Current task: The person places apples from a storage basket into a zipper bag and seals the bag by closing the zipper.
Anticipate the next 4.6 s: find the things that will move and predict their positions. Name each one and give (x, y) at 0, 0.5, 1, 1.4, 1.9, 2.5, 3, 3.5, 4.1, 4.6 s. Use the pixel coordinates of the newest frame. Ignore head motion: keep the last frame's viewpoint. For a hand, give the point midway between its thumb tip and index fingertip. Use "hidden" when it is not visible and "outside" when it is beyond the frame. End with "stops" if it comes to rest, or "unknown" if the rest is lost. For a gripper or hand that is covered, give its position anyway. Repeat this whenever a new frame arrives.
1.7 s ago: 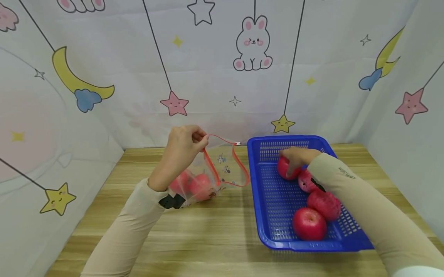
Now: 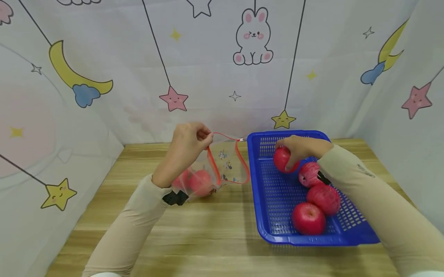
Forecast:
small red apple: (286, 160) (284, 156) (278, 152) (274, 151) (264, 150) (249, 152) (240, 157) (233, 160) (230, 165) (220, 179)
right hand: (276, 159) (274, 157) (268, 153) (266, 152) (256, 151) (242, 154) (232, 158) (225, 164) (222, 167) (235, 160)

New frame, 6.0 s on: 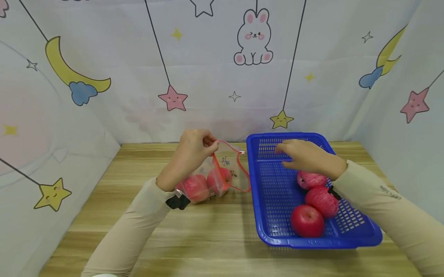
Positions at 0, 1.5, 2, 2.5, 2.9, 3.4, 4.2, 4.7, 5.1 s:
pale streaked red apple: (312, 178) (312, 178) (312, 178) (310, 176) (311, 176) (311, 174) (308, 167) (307, 165) (304, 162)
right hand: (274, 159) (295, 173) (296, 175) (298, 177) (300, 177) (301, 177) (297, 169) (295, 167) (291, 164)

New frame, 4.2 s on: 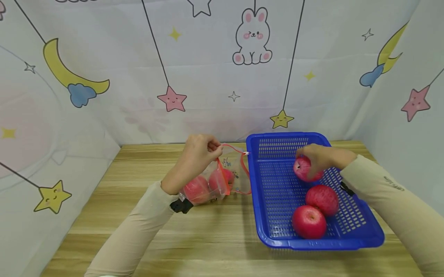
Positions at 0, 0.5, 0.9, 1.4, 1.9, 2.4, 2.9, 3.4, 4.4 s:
pale streaked red apple: (308, 168) (307, 166) (303, 163) (296, 158) (284, 156) (281, 156) (278, 155) (271, 155) (252, 163)
right hand: (297, 169) (295, 167) (291, 164) (285, 159) (274, 156) (271, 156) (268, 155) (261, 155) (243, 162)

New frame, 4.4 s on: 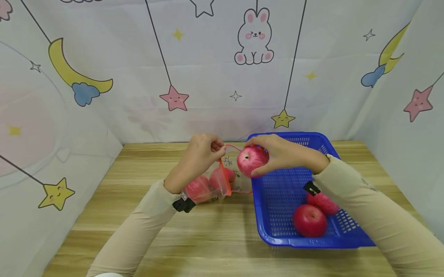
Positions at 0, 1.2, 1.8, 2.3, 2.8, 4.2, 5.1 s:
pale streaked red apple: (253, 162) (231, 168) (217, 169) (207, 166) stops
left hand: (221, 149) (219, 149) (219, 148) (219, 148) (218, 147) (211, 139) (214, 141)
right hand: (244, 161) (226, 165) (224, 163) (234, 167) (246, 169) (293, 212) (303, 223)

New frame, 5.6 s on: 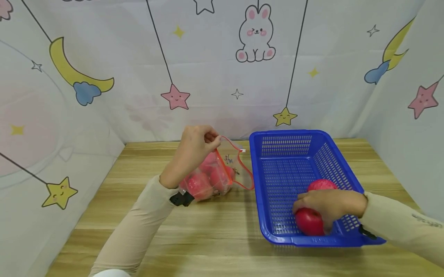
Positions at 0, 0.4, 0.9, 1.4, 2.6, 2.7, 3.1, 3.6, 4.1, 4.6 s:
smooth bright red apple: (312, 219) (311, 218) (312, 218) (313, 216) (306, 195) (306, 194) (302, 189) (293, 178) (282, 170) (271, 167)
right hand: (306, 224) (303, 223) (302, 222) (302, 219) (295, 195) (294, 194) (291, 189) (283, 177) (274, 168) (263, 164)

